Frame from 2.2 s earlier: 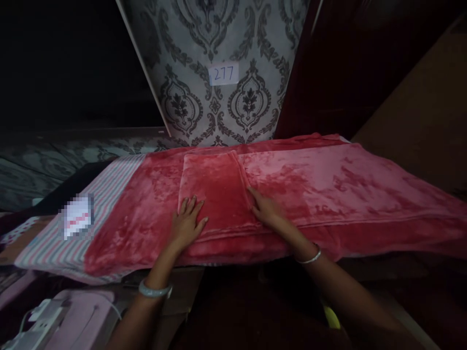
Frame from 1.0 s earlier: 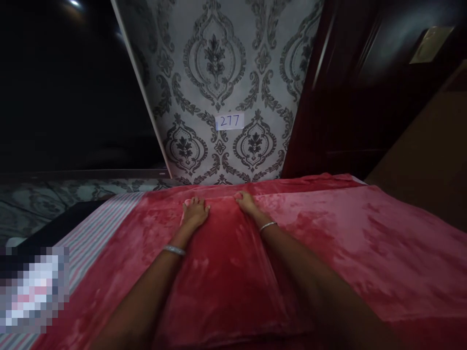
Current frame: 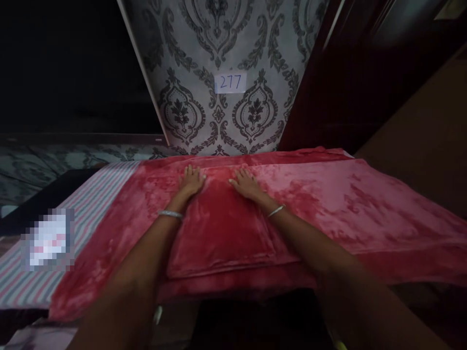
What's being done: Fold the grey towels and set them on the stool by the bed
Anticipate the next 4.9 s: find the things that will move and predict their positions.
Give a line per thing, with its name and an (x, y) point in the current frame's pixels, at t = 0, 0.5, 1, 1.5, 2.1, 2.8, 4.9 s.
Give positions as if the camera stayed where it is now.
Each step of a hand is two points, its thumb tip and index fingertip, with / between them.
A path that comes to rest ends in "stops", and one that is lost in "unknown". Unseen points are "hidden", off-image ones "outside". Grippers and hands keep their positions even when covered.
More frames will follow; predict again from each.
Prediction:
pink-red plush towel: (292, 209) (303, 212) (309, 220) (312, 221) (313, 218) (309, 218) (276, 195)
left hand: (207, 177)/(200, 170) (217, 208)/(213, 192) (222, 241)/(222, 219) (222, 260)/(226, 246) (225, 237)/(226, 242) (234, 252)/(239, 252) (248, 172)/(244, 164)
right hand: (229, 182)/(234, 172) (236, 210)/(238, 193) (251, 239)/(246, 220) (271, 259)/(262, 237) (276, 259)/(274, 238) (275, 250)/(267, 238) unknown

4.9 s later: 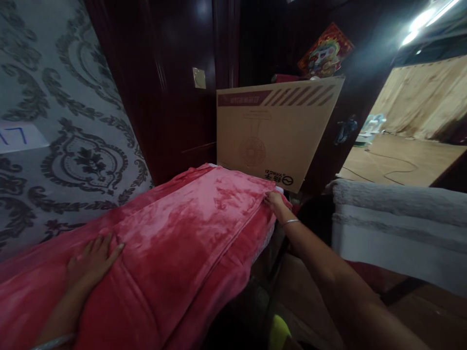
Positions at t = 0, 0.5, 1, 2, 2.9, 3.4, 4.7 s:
pink-red plush towel: (171, 243) (166, 246) (159, 250) (148, 272) (145, 290) (146, 285) (133, 284)
left hand: (116, 244)/(111, 234) (107, 224)/(120, 220) (130, 230)/(148, 228) (173, 205)/(162, 198) (154, 219)/(150, 211) unknown

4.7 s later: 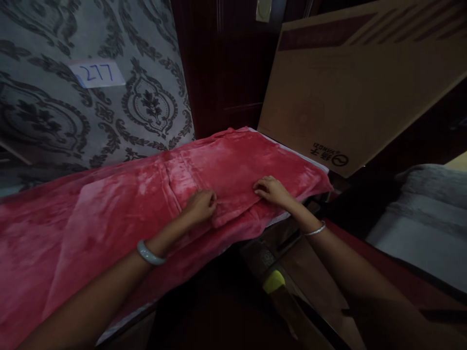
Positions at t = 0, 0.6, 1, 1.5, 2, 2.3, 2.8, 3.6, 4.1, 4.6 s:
left hand: (214, 205)/(213, 204) (210, 180)/(217, 179) (209, 198)/(218, 197) (206, 180)/(216, 171) (206, 181)/(218, 181) (208, 181)/(220, 180) (211, 207)/(221, 197) (209, 204)/(213, 203) (209, 204)/(211, 209) (205, 203)/(212, 199)
right hand: (255, 191)/(252, 189) (257, 180)/(255, 180) (256, 190)/(252, 186) (236, 205)/(229, 206) (221, 196)/(217, 197) (213, 208)/(209, 201) (219, 205)/(211, 205) (266, 193)/(259, 190) (253, 196)/(247, 187) (251, 195)/(247, 181)

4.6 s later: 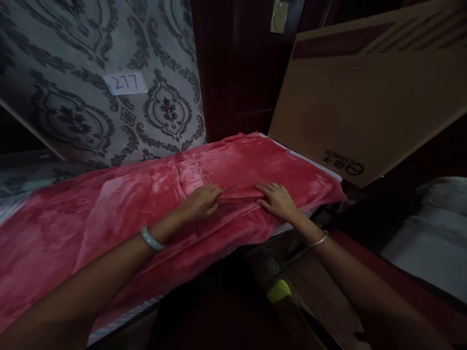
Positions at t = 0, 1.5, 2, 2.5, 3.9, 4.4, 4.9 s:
pink-red plush towel: (186, 199) (190, 210) (191, 208) (192, 201) (190, 205) (187, 202) (191, 205)
left hand: (213, 203)/(220, 200) (196, 159)/(192, 153) (196, 159)/(192, 154) unknown
right hand: (259, 198)/(255, 185) (226, 219)/(218, 205) (226, 219)/(217, 207) (226, 221)/(219, 204) (238, 188)/(237, 178) (230, 164)/(233, 157) (227, 160)/(231, 155)

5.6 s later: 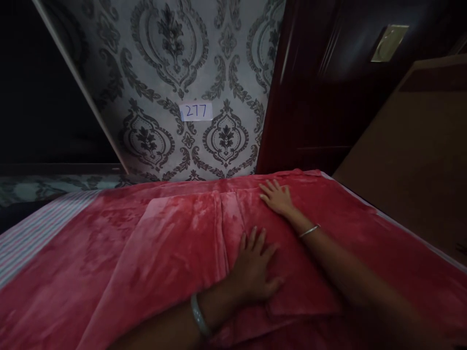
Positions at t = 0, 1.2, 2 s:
pink-red plush towel: (230, 251) (237, 257) (234, 258)
left hand: (286, 285)/(279, 246) (225, 209)/(228, 199) (217, 208)/(215, 197)
right hand: (259, 195)/(258, 187) (255, 278)/(252, 251) (201, 343)/(200, 291)

